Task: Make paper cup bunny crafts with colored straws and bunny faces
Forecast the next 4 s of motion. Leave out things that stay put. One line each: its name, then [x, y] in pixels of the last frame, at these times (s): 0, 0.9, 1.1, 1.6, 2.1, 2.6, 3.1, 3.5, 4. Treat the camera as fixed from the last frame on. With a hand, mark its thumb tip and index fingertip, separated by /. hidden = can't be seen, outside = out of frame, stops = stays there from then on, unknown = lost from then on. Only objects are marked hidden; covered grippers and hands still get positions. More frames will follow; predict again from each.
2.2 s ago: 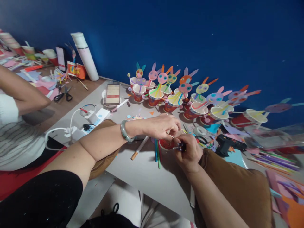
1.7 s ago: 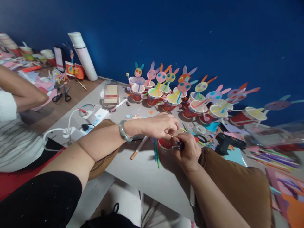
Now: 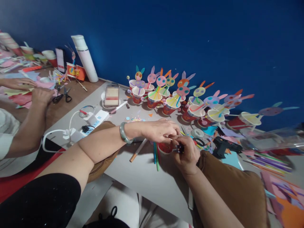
red paper cup: [165, 146] [165, 148] [165, 147] [165, 146] [165, 145] [164, 145] [164, 143] [164, 139] [170, 132]
small dark scissors: [180, 149] [180, 148] [180, 148] [180, 148] [179, 148] [180, 147] [179, 147] [181, 145] [187, 142]
thin wooden stick: hidden hidden hidden [170, 138] [170, 138] [170, 138] [170, 138] [174, 134] [180, 130]
left hand: [176, 145]/[165, 143] [175, 145]/[168, 144] [173, 144]/[168, 144] [174, 144]/[166, 140] [172, 142]/[168, 143] [173, 144]/[165, 140] [173, 143]/[167, 143] [174, 135]/[170, 137] [174, 122]/[177, 122]
right hand: [175, 141]/[174, 142] [174, 141]/[174, 142] [174, 141]/[174, 142] [174, 141]/[174, 142] [175, 141]/[173, 142] [175, 141]/[174, 142] [175, 141]/[173, 141] [176, 141]/[174, 137] [179, 134]/[179, 136]

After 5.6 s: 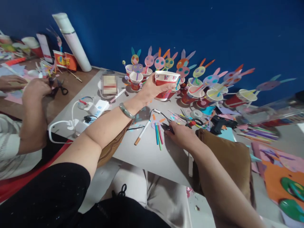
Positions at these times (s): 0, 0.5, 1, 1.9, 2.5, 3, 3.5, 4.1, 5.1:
red paper cup: [165, 85] [174, 95] [176, 120] [182, 119] [180, 116] [180, 118] [179, 120] [176, 121] [179, 119]
bunch of colored straws: [159, 135] [160, 128] [229, 112] [217, 114] [220, 116] [226, 130] [216, 128] [199, 123] [198, 121]
small dark scissors: [167, 128] [177, 130] [196, 134] stops
left hand: [178, 84]/[168, 77] [177, 106]/[176, 88] [170, 131]/[178, 117] [186, 127]/[188, 118] [174, 126]/[190, 112] [171, 129]/[189, 116] [172, 130]/[187, 118] [177, 130]/[173, 121] [173, 116]/[170, 115]
right hand: [168, 130]/[170, 128] [162, 136]/[166, 138] [204, 113]/[207, 111] [192, 112]/[187, 116] [189, 119]/[194, 116] [189, 123]/[193, 125] [186, 121]/[188, 125] [179, 119]/[180, 122] [179, 117]/[182, 120]

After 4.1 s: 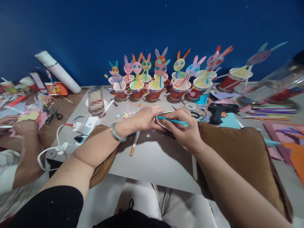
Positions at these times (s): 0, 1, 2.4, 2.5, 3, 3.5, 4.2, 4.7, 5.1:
bunch of colored straws: [173, 122] [176, 119] [178, 120] [177, 120] [178, 122] [179, 121] [177, 122] [164, 114] [161, 115]
left hand: [167, 131]/[162, 122] [159, 117]/[157, 117] [161, 122]/[158, 121] [160, 124]/[157, 122] [162, 124]/[159, 122] [158, 122]/[156, 120] [158, 124]/[155, 124] [148, 120]/[147, 119] [148, 123]/[151, 120]
right hand: [164, 119]/[166, 122] [164, 117]/[169, 119] [164, 119]/[170, 122] [163, 120]/[169, 122] [164, 121]/[170, 124] [164, 121]/[170, 125] [163, 121]/[167, 124] [167, 116]/[168, 115] [161, 120]/[163, 119]

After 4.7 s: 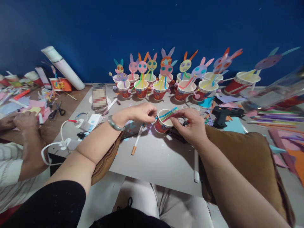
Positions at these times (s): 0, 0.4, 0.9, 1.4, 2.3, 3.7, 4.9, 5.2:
red paper cup: [163, 122] [163, 122] [162, 124] [161, 122] [169, 118] [168, 119] [161, 116] [161, 116]
bunch of colored straws: [168, 115] [165, 115] [162, 115] [158, 118] [160, 110] [162, 111] [157, 107] [157, 107]
left hand: [151, 120]/[150, 119] [151, 123]/[154, 120] [160, 121]/[163, 118] [158, 122]/[158, 120] [170, 118]/[170, 117] [171, 119]/[171, 118] [168, 115]/[165, 114] [166, 116]/[164, 115]
right hand: [171, 117]/[172, 117] [165, 121]/[167, 120] [164, 122]/[164, 122] [157, 133]/[163, 110] [162, 126]/[165, 110] [159, 125]/[164, 107] [168, 115]/[170, 116] [169, 114]/[170, 118]

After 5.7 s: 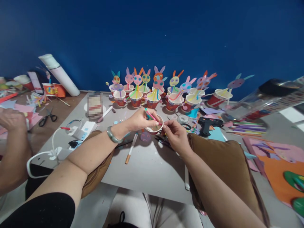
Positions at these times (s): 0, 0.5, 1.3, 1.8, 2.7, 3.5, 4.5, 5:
red paper cup: [154, 125] [154, 127] [154, 126] [154, 128] [150, 130] stops
bunch of colored straws: [151, 116] [151, 114] [149, 115] [151, 117] [152, 123] [151, 124] [155, 124] [153, 126]
left hand: [160, 125]/[159, 123] [162, 123]/[160, 121] [160, 123]/[159, 120] [161, 123]/[160, 121] [148, 128]/[147, 129] [150, 129]/[145, 130] [156, 124]/[160, 123] [154, 122]/[157, 123]
right hand: [161, 124]/[163, 127] [162, 125]/[163, 126] [162, 124]/[164, 128] [162, 125]/[164, 125] [156, 129]/[159, 131] stops

